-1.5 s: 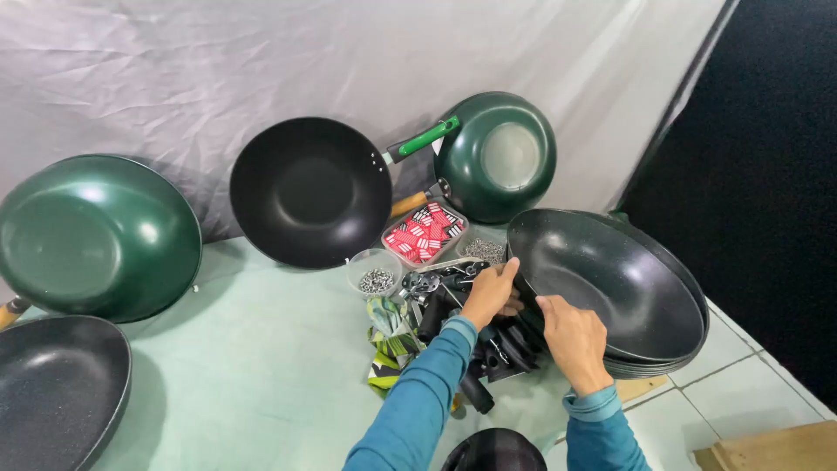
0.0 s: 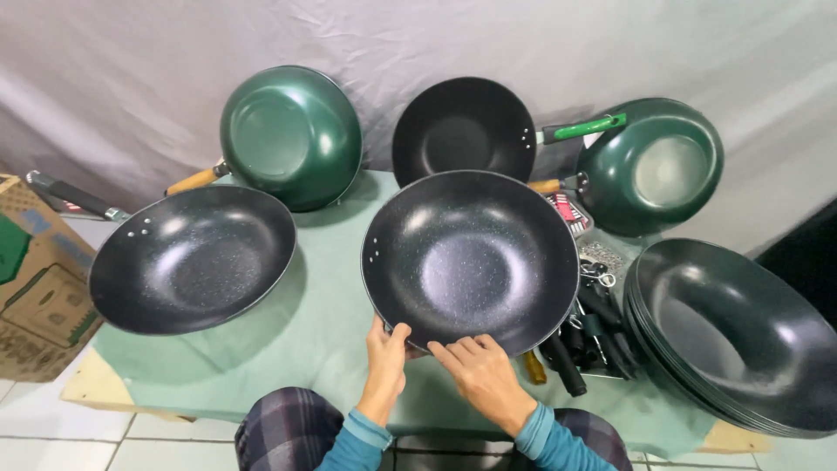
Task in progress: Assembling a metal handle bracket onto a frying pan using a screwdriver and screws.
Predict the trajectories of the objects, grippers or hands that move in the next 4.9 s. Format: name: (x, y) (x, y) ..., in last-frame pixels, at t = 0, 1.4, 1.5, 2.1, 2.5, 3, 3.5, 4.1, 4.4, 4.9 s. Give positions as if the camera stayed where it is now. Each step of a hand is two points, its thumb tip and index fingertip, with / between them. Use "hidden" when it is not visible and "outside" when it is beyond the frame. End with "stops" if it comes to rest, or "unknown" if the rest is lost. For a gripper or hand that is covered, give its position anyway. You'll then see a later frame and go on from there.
green wok without a handle: (469, 262) (422, 286) (415, 284) (375, 265) (374, 272) (371, 271) (379, 272) (384, 270) (384, 269) (373, 268)
left hand: (408, 329)/(404, 303) (404, 342)/(379, 351) (402, 333)/(375, 348) (316, 275)/(328, 268) (311, 290)/(320, 279) (375, 315)/(406, 315) (380, 315)/(403, 312) (382, 316)/(402, 308) (385, 318)/(402, 312) (373, 311)/(395, 312)
right hand: (457, 355)/(433, 344) (464, 325)/(464, 300) (475, 315)/(474, 287) (425, 354)/(438, 292) (449, 332)/(436, 281) (453, 326)/(429, 273) (463, 319)/(436, 267) (512, 273)/(515, 254) (508, 273)/(515, 261) (521, 247)/(526, 242)

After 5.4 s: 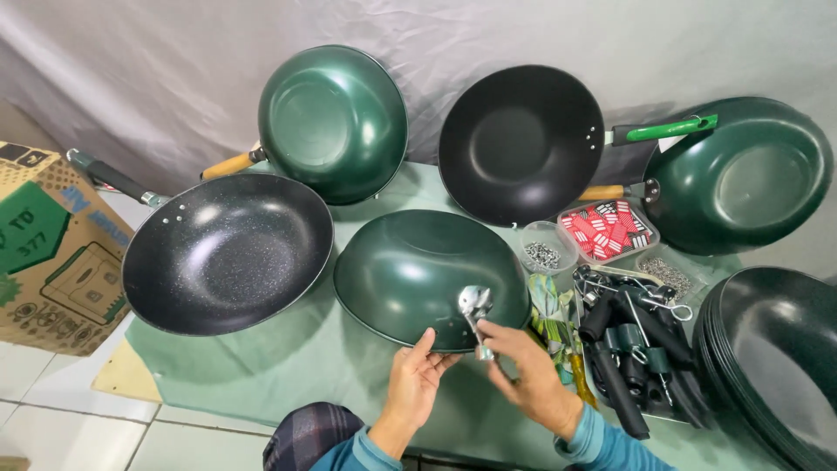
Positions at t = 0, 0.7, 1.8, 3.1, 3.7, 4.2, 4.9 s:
metal handle bracket: (476, 317) (448, 349) (447, 348) (431, 339) (434, 341) (431, 341) (427, 340)
round clear tub of screws: (545, 250) (545, 250) (545, 250) (547, 260) (545, 269) stops
left hand: (431, 331)/(454, 335) (436, 333)/(459, 339) (443, 335)/(450, 359) (421, 328)/(430, 343) stops
right hand: (489, 362)/(487, 341) (455, 389)/(447, 377) (453, 388)/(446, 375) (551, 286)/(539, 278) (532, 288)/(527, 260) (543, 282)/(525, 280) (566, 262)/(549, 253)

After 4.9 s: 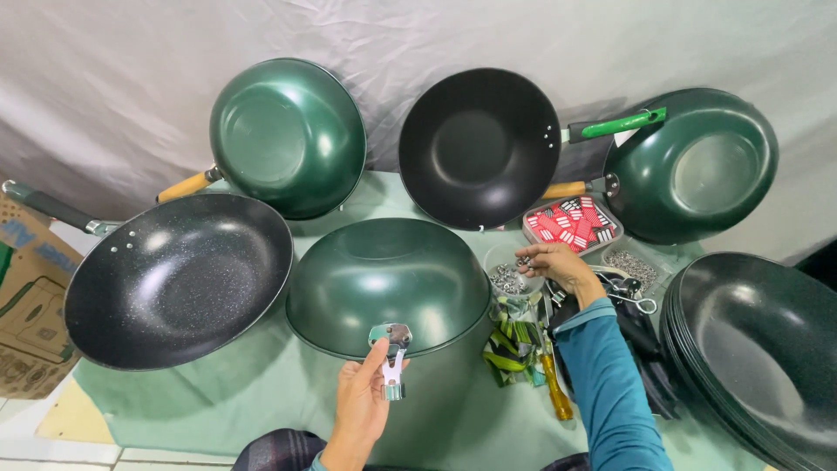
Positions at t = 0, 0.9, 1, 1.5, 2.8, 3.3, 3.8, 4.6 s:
left hand: (382, 343)/(394, 363) (383, 344)/(395, 363) (384, 344)/(396, 363) (384, 345)/(394, 365) (387, 343)/(398, 367) (392, 342)/(406, 354) (394, 337)/(408, 344) (392, 332)/(405, 340)
right hand: (533, 263)/(516, 255) (527, 260)/(515, 246) (527, 258)/(515, 246) (523, 266)/(514, 256) (468, 365)/(468, 370) (443, 359)/(439, 338) (445, 340)/(440, 328) (486, 375)/(480, 363)

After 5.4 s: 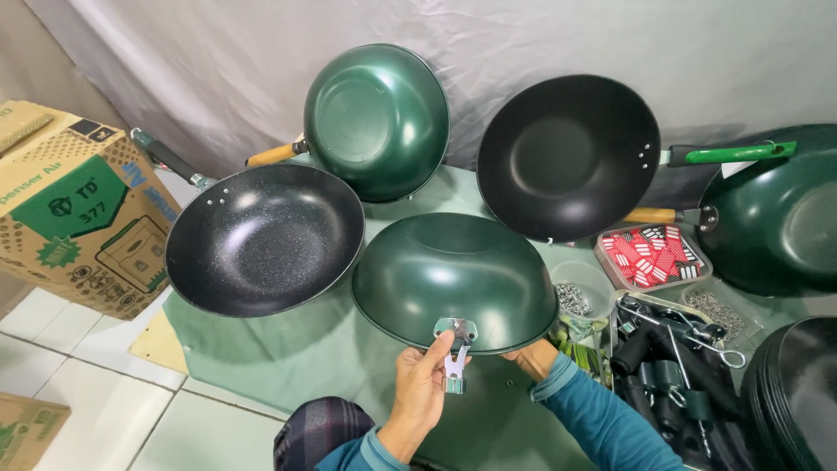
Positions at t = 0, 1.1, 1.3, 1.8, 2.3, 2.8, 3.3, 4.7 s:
small metal nut: (509, 382) (500, 387) (493, 409) (441, 332) stops
left hand: (448, 335)/(457, 357) (443, 337)/(452, 346) (442, 337)/(452, 350) (444, 338)/(429, 372) (446, 340)/(432, 369) (447, 341)/(442, 364) (445, 341)/(426, 375) (445, 339)/(445, 361)
right hand: (481, 352)/(478, 341) (509, 396)/(507, 396) (508, 410)/(496, 414) (461, 334)/(450, 325) (457, 337)/(439, 331) (456, 340)/(442, 326) (457, 338)/(447, 327) (488, 331)/(451, 319)

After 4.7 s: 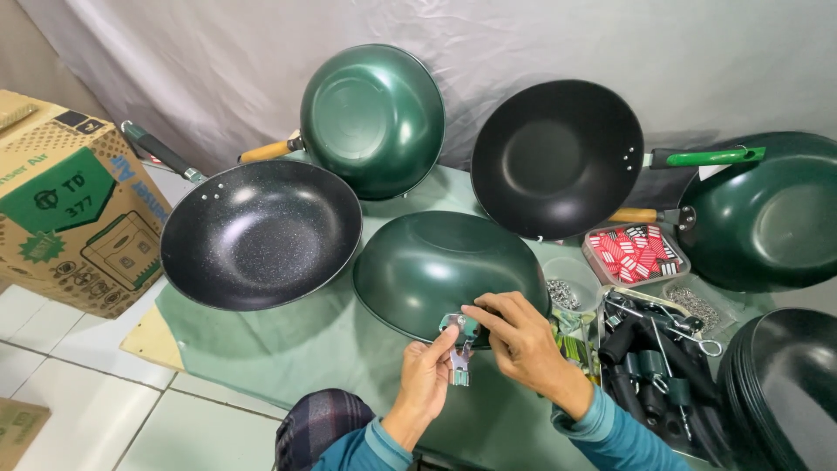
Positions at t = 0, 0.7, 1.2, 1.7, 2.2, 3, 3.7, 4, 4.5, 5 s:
left hand: (455, 328)/(456, 351) (455, 330)/(453, 350) (455, 331)/(465, 334) (459, 334)/(467, 343) (457, 333)/(465, 341) (460, 332)/(467, 338) (460, 333)/(466, 339) (460, 334)/(468, 340) (458, 333)/(464, 340) (453, 332)/(459, 341)
right hand: (502, 319)/(467, 307) (467, 320)/(469, 318) (561, 267)/(560, 261) (568, 294)/(558, 294) (581, 251)/(578, 250) (544, 354)/(544, 342) (475, 340)/(481, 313) (470, 338)/(478, 314) (479, 354)/(484, 353) (532, 357)/(519, 345)

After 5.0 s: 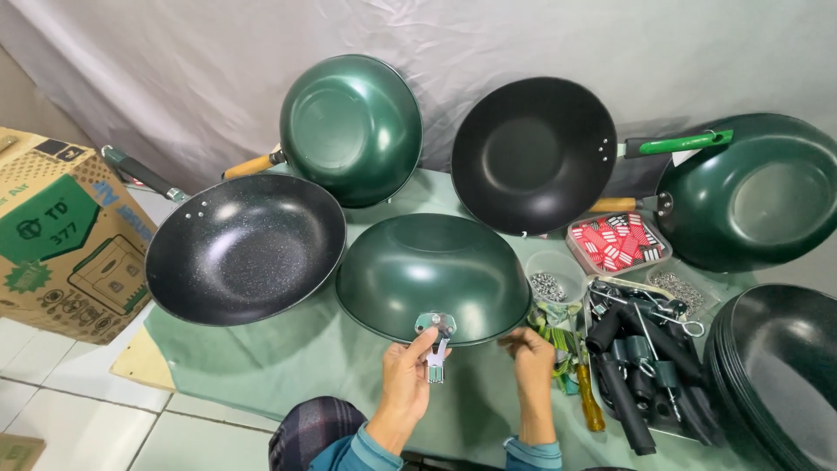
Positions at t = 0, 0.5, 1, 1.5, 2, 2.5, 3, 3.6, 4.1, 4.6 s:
left hand: (433, 331)/(440, 339) (430, 329)/(435, 338) (431, 329)/(435, 343) (433, 331)/(440, 339) (434, 332)/(434, 353) (431, 332)/(433, 350) (433, 332)/(432, 355) (434, 331)/(443, 345) (435, 332)/(443, 343) (433, 329)/(437, 339)
right hand: (518, 350)/(504, 340) (554, 289)/(538, 279) (547, 292)/(537, 288) (553, 284)/(548, 284) (537, 288)/(535, 287) (545, 285)/(545, 290) (543, 293)/(539, 293) (548, 278)/(549, 283) (505, 294)/(508, 278) (450, 334)/(445, 320)

